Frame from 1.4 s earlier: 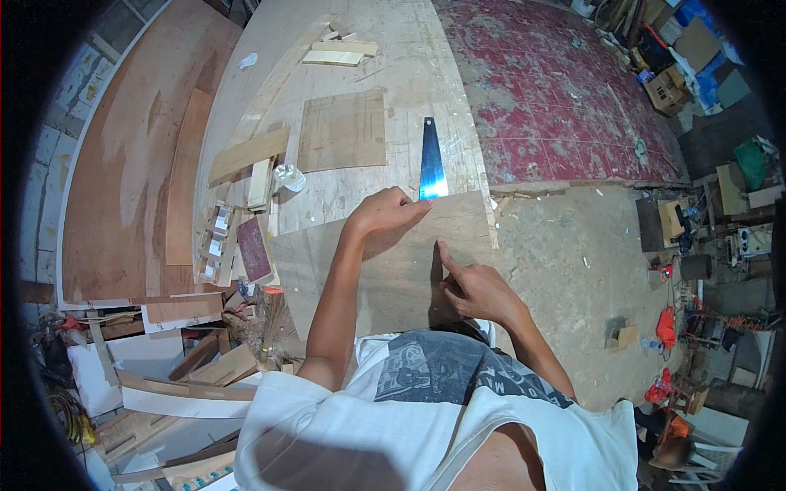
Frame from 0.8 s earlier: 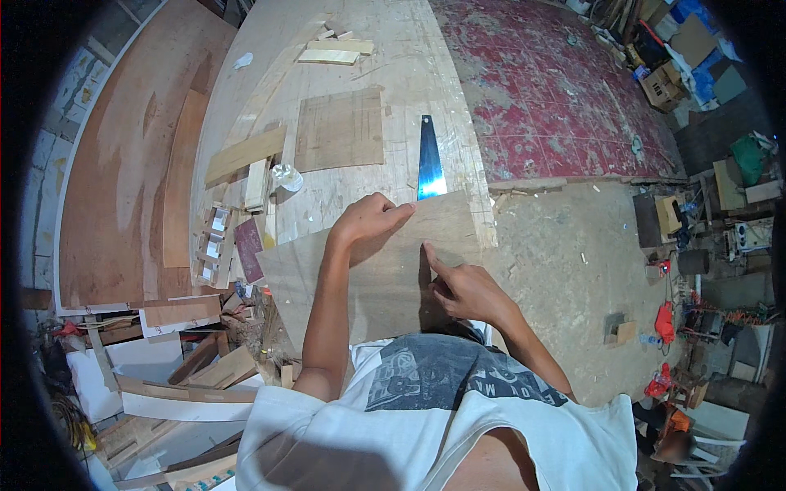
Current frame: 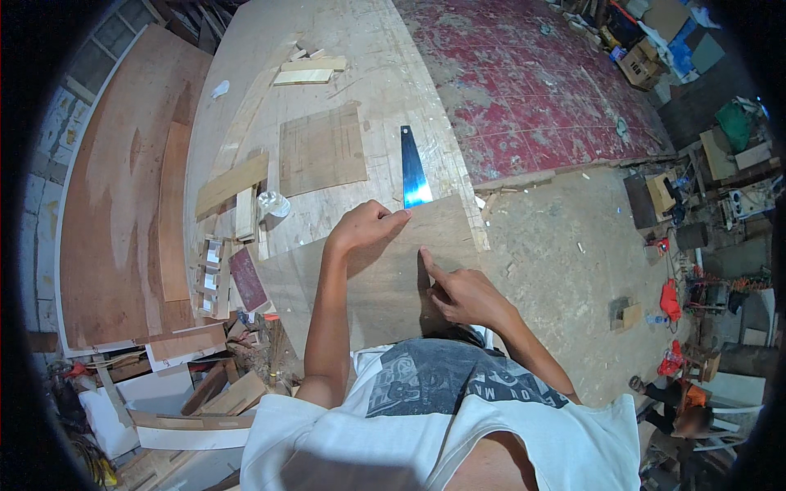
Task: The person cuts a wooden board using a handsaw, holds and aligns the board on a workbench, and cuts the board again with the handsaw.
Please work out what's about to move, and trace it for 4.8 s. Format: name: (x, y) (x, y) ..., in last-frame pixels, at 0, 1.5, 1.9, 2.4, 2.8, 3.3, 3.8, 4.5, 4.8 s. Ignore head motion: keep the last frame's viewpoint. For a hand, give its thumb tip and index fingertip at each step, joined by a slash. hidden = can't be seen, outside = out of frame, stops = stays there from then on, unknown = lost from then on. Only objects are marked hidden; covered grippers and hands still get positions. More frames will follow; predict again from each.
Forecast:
left hand: (408, 215)/(387, 234) (404, 222)/(383, 240) (403, 219)/(383, 236) (405, 220)/(384, 238) (404, 219)/(384, 238) (401, 216)/(378, 238) (396, 215)/(374, 237) (351, 199)/(345, 215) (308, 231)/(315, 233)

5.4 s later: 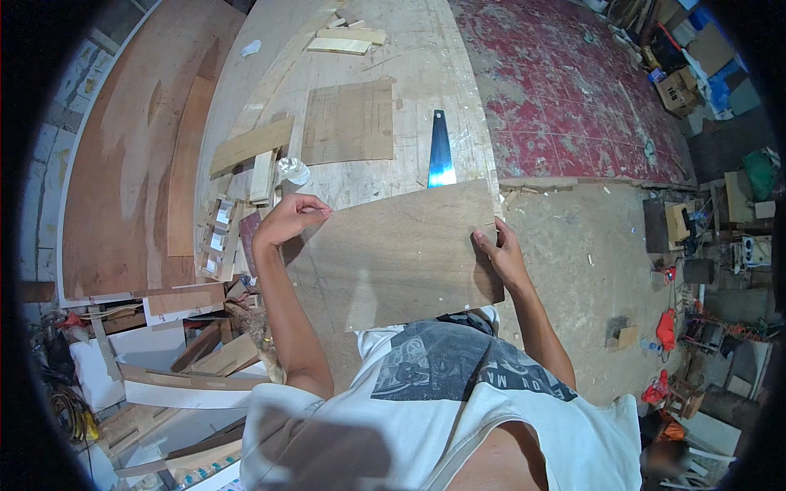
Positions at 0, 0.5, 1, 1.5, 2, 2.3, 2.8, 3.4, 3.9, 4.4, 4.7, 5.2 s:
left hand: (328, 217)/(329, 216) (342, 204)/(331, 213) (349, 205)/(335, 213) (348, 208)/(334, 215) (350, 208)/(336, 215) (351, 209)/(338, 216) (350, 211)/(338, 219) (349, 214)/(335, 221) (346, 216)/(332, 225) (347, 213)/(334, 223) (348, 211)/(335, 218) (360, 210)/(347, 218)

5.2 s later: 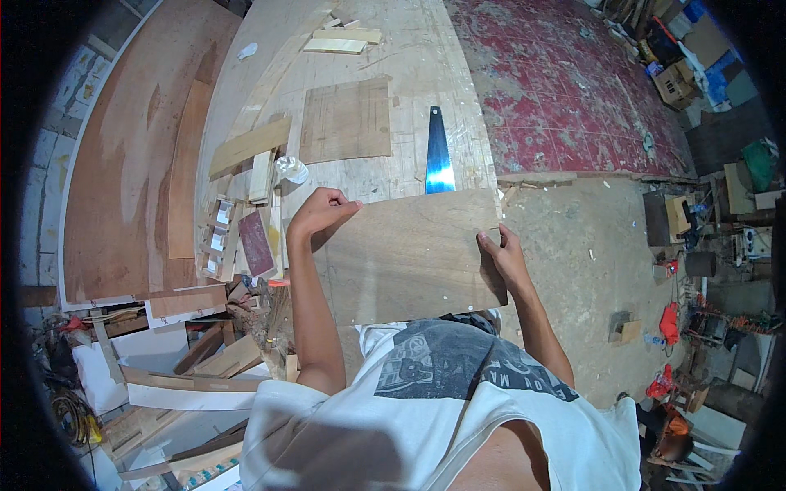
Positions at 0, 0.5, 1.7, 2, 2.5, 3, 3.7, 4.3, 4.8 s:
large thin plywood board: (400, 258) (401, 261) (387, 254) (386, 250) (387, 248) (389, 250) (391, 255) (397, 257) (398, 258)
left hand: (359, 206)/(347, 214) (361, 210)/(347, 218) (344, 205)/(332, 212) (344, 201)/(331, 207) (346, 197)/(333, 204) (346, 202)/(334, 209) (348, 206)/(335, 213) stops

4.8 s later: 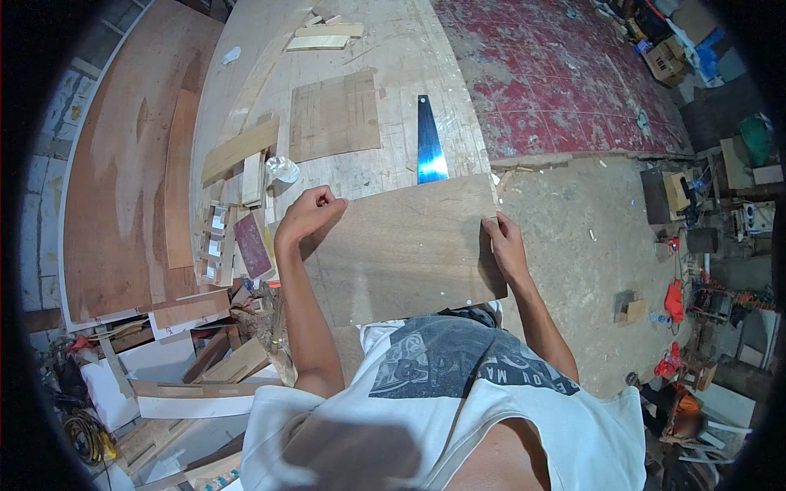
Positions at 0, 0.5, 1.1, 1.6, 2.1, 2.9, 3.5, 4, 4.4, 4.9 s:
large thin plywood board: (393, 250) (394, 250) (392, 256) (395, 254) (396, 252) (392, 249) (386, 243) (395, 243) (420, 242) (454, 250)
left hand: (344, 203)/(332, 210) (346, 202)/(334, 209) (343, 209)/(331, 217) (347, 206)/(334, 213) (350, 203)/(336, 210) (344, 201)/(332, 208) (338, 198)/(327, 205) (344, 198)/(331, 206) (366, 197)/(351, 207) (391, 208)/(376, 218)
right hand: (484, 217)/(479, 220) (486, 218)/(478, 218) (482, 221)/(477, 226) (485, 221)/(479, 225) (487, 222)/(484, 230) (481, 220)/(478, 226) (475, 211)/(474, 219) (482, 207)/(479, 211) (506, 206)/(499, 204) (532, 215)/(525, 209)

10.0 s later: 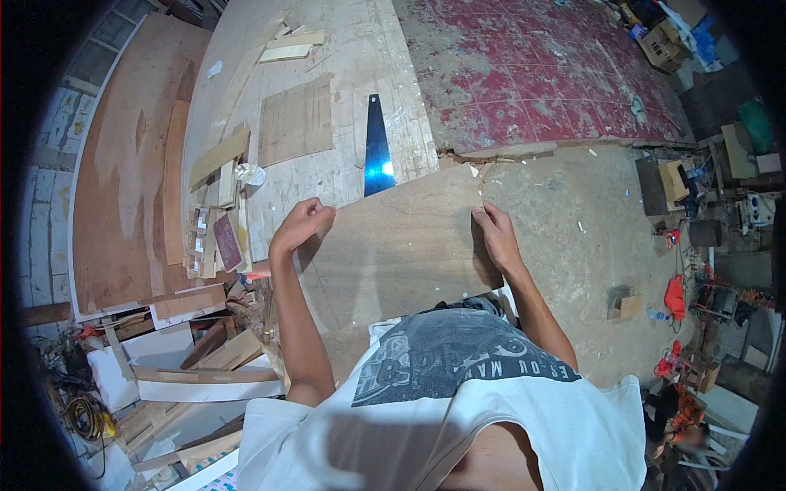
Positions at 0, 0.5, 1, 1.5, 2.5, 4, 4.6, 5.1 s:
large thin plywood board: (388, 248) (383, 246) (384, 244) (386, 241) (389, 237) (399, 236) stops
right hand: (475, 210)/(466, 206) (462, 216)/(459, 203) (461, 214)/(459, 201) (482, 214)/(470, 195) (491, 211)/(464, 198) (512, 238)/(473, 208) (513, 238)/(476, 208) unknown

